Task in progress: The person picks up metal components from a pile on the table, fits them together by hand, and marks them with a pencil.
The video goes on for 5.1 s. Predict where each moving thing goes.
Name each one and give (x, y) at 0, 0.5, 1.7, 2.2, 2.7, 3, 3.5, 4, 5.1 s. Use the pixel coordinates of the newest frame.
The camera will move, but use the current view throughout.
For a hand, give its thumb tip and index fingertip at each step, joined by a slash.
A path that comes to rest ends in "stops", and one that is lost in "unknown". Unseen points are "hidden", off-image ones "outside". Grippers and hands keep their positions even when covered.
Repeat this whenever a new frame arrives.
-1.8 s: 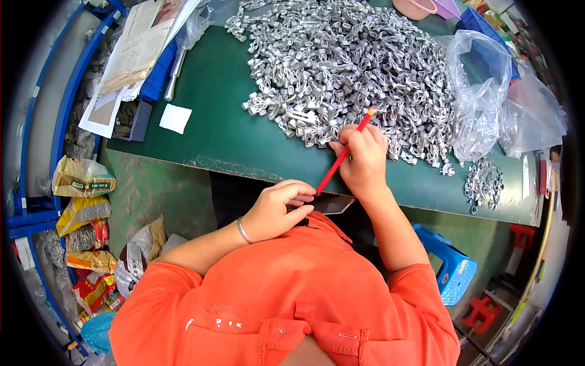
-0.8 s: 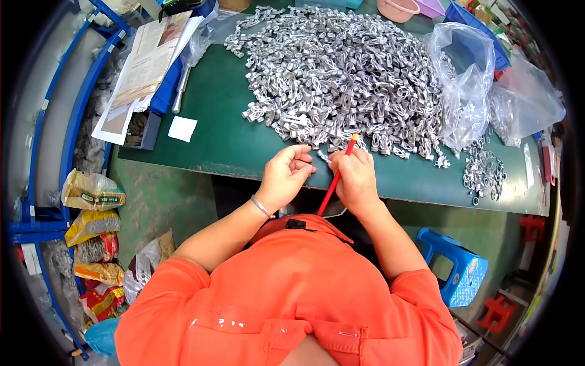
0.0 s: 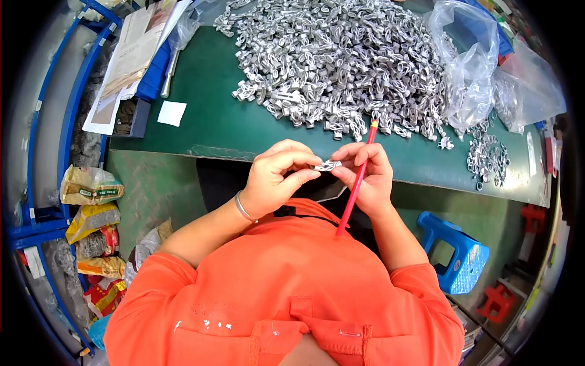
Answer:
red pencil: (357, 179) (362, 185) (349, 163) (368, 161) (361, 169) (363, 162) (360, 147) (358, 137) (361, 174)
silver knot-shaped metal piece: (327, 166) (329, 169) (317, 152) (309, 180) hidden hidden hidden hidden hidden
silver knot-shaped metal piece: hidden hidden hidden (354, 131) (333, 153) (330, 147) (315, 179) hidden hidden
left hand: (311, 173)/(315, 162) (317, 176)/(315, 164) (313, 159)/(317, 147) (306, 186)/(308, 174) (322, 161)/(325, 147) (321, 152)/(322, 137) (311, 179)/(313, 171) (322, 140)/(322, 127) (315, 176)/(312, 172)
right hand: (336, 170)/(355, 161) (338, 175)/(363, 171) (331, 155)/(346, 153) (358, 145)/(371, 148) (344, 161)/(358, 158) (342, 155)/(363, 151) (347, 140)/(360, 137) (346, 127)/(358, 126) (341, 175)/(359, 165)

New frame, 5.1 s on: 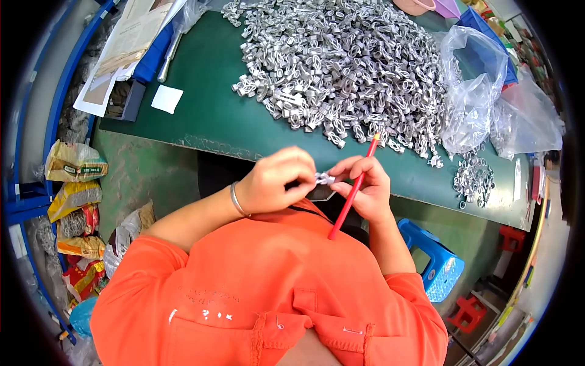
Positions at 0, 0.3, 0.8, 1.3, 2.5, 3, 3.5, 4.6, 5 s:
red pencil: (355, 187) (341, 137) (371, 169) (364, 187) (364, 169) (358, 166) (351, 179) (352, 183) (333, 151)
silver knot-shaped metal piece: hidden hidden (337, 147) (325, 168) hidden hidden hidden hidden hidden
silver knot-shaped metal piece: hidden hidden hidden (343, 133) (343, 133) (323, 155) (319, 163) (318, 164) (297, 176)
left hand: (310, 183)/(308, 180) (301, 185)/(305, 178) (325, 153)/(329, 144) (313, 168)/(315, 160) (305, 187)/(310, 179) (313, 170)/(316, 148) (312, 167)/(317, 155) (307, 169)/(308, 155) (287, 186)/(293, 175)
right hand: (335, 184)/(353, 177) (329, 134)/(339, 130) (354, 147)/(366, 151) (339, 176)/(365, 175) (346, 158)/(361, 160) (336, 149)/(352, 146) (335, 163)/(349, 163) (329, 177)/(352, 173) (321, 147)/(332, 143)

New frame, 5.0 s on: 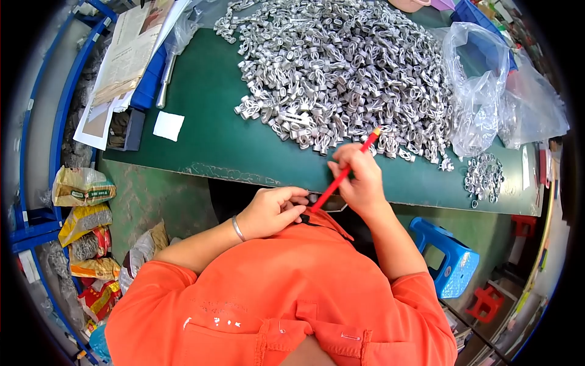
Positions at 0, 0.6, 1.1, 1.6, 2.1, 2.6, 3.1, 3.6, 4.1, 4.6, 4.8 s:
red pencil: (346, 170) (373, 187) (363, 194) (345, 156) (363, 187) (360, 200) (349, 168) (356, 188) (322, 161) (365, 189) (363, 196)
silver knot-shaped metal piece: hidden (330, 171) (331, 176) (287, 157) (298, 166) (292, 169) (283, 164) (294, 171) (269, 185) (287, 179) (288, 187)
silver knot-shaped metal piece: hidden hidden hidden hidden (330, 170) (320, 175) (282, 171) (288, 177) (271, 190) (294, 172) (296, 179)
silver knot-shaped metal piece: hidden hidden hidden hidden hidden hidden (317, 148) (317, 148) (310, 151) (324, 173) (326, 180)
left hand: (301, 208)/(305, 196) (319, 177)/(322, 161) (320, 187)/(320, 170) (295, 155)/(296, 152) (316, 170)/(315, 160) (308, 178)/(310, 165) (303, 168)/(299, 165) (314, 181)/(317, 166) (274, 160)/(277, 159) (314, 183)/(312, 170) (316, 191)/(316, 174)
right hand: (333, 166)/(344, 162) (351, 166)/(361, 168) (340, 183)/(363, 181) (332, 148)/(345, 143) (347, 169)/(360, 169) (333, 184)/(355, 187) (334, 150)/(348, 155) (332, 177)/(353, 177) (306, 161)/(319, 151) (342, 167)/(356, 167) (341, 182)/(358, 177)

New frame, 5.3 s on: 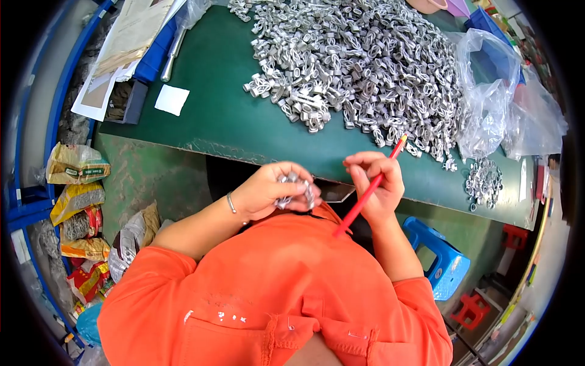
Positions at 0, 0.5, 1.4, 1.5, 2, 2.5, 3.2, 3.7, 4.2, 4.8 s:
red pencil: (370, 188) (330, 131) (367, 179) (369, 184) (342, 150) (370, 177) (334, 123) (348, 156) (366, 165) (428, 136)
silver knot-shaped metal piece: hidden hidden (336, 158) (335, 157) (279, 146) (296, 157) (261, 142) (278, 139) (290, 152) (283, 144)
silver knot-shaped metal piece: hidden hidden (316, 132) (316, 132) (317, 135) (324, 160) hidden hidden (290, 159) (282, 148)
silver slotted metal bar: hidden hidden hidden hidden hidden hidden (308, 101) (315, 136) (335, 145) (415, 106)
left hand: (303, 184)/(309, 180) (312, 187)/(319, 182) (323, 167)/(330, 151) (320, 159)/(327, 146) (297, 146)/(292, 143) (314, 172)/(313, 154) (281, 138)/(270, 139) (303, 136)/(304, 127) (322, 162)/(321, 147) (308, 144)/(310, 141)
right hand: (350, 167)/(368, 173) (316, 128)/(324, 123) (345, 166)/(368, 166) (341, 170)/(367, 177) (327, 144)/(340, 143) (346, 158)/(358, 155) (321, 115)/(332, 113) (327, 145)/(346, 147) (344, 149)/(365, 145) (413, 106)/(431, 118)

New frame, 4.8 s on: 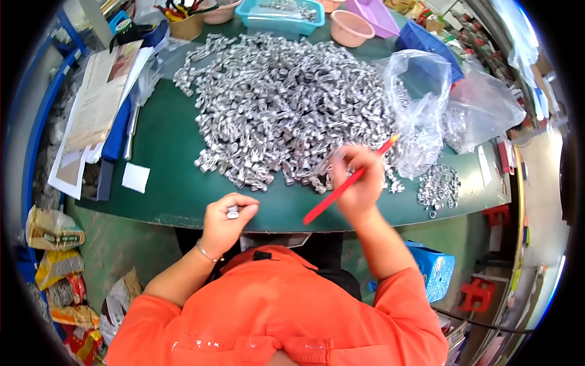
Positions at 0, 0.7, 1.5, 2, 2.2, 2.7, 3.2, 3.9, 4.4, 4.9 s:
red pencil: (351, 180) (321, 182) (297, 211) (299, 216) (303, 222) (343, 196) (390, 150) (290, 200) (301, 209) (300, 209)
silver knot-shaped metal piece: (233, 211) (218, 167) (227, 201) (236, 212) (238, 211) (240, 215) (216, 179) (213, 186) (233, 206) (252, 202)
silver knot-shaped metal piece: (232, 216) (217, 173) (225, 209) (235, 221) (237, 219) (240, 222) (215, 184) (212, 192) (231, 212) (247, 206)
silver slotted metal bar: hidden hidden (263, 196) (270, 206) (271, 207) (321, 173) hidden hidden hidden hidden
silver slotted metal bar: hidden hidden hidden hidden hidden hidden hidden (251, 182) (271, 199) (281, 200)
left hand: (254, 207)/(255, 204) (228, 164)/(224, 155) (251, 204)/(252, 188) (262, 215)/(260, 201) (262, 213)/(263, 198) (264, 215)/(263, 207) (226, 173)/(226, 163) (234, 181)/(238, 177) (260, 205)/(256, 191) (271, 201)/(276, 196)
right hand: (334, 158)/(351, 164) (308, 164)/(319, 169) (277, 204)/(294, 199) (280, 209)/(296, 206) (277, 214)/(303, 207) (316, 176)/(341, 184) (384, 123)/(393, 126) (273, 180)/(278, 178) (278, 203)/(298, 202) (274, 207)/(293, 205)

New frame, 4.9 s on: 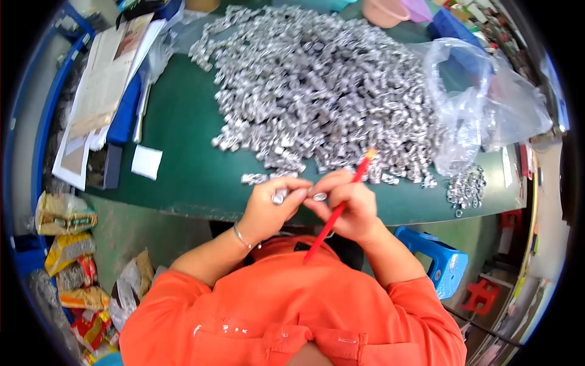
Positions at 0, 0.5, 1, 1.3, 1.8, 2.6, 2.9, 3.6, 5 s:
red pencil: (339, 207) (440, 129) (326, 205) (334, 232) (337, 240) (307, 215) (320, 215) (325, 236) (325, 227)
silver knot-shaped metal piece: (281, 193) (234, 192) (255, 211) (267, 222) (270, 242) (279, 236) hidden hidden hidden
silver knot-shaped metal piece: (277, 199) (233, 198) (252, 218) (263, 230) (266, 249) hidden hidden hidden hidden
silver knot-shaped metal piece: hidden (293, 195) (301, 200) (305, 218) (306, 237) (288, 235) hidden hidden hidden
silver knot-shaped metal piece: hidden (277, 214) (277, 214) (277, 214) (277, 214) (277, 214) (286, 223) (291, 242) (257, 237)
left hand: (303, 193)/(308, 188) (246, 181)/(245, 171) (277, 194)/(277, 184) (291, 227)/(290, 211) (299, 246)/(299, 234) (284, 224)/(293, 223) (281, 239)/(284, 237) (283, 237)/(284, 224) (286, 229)/(285, 215)
right hand: (309, 203)/(332, 203) (433, 104)/(441, 111) (318, 202)/(321, 202) (313, 220)/(327, 227) (317, 235)/(336, 229) (303, 209)/(303, 211) (300, 209)/(313, 214) (312, 227)/(326, 225) (306, 224)/(331, 217)

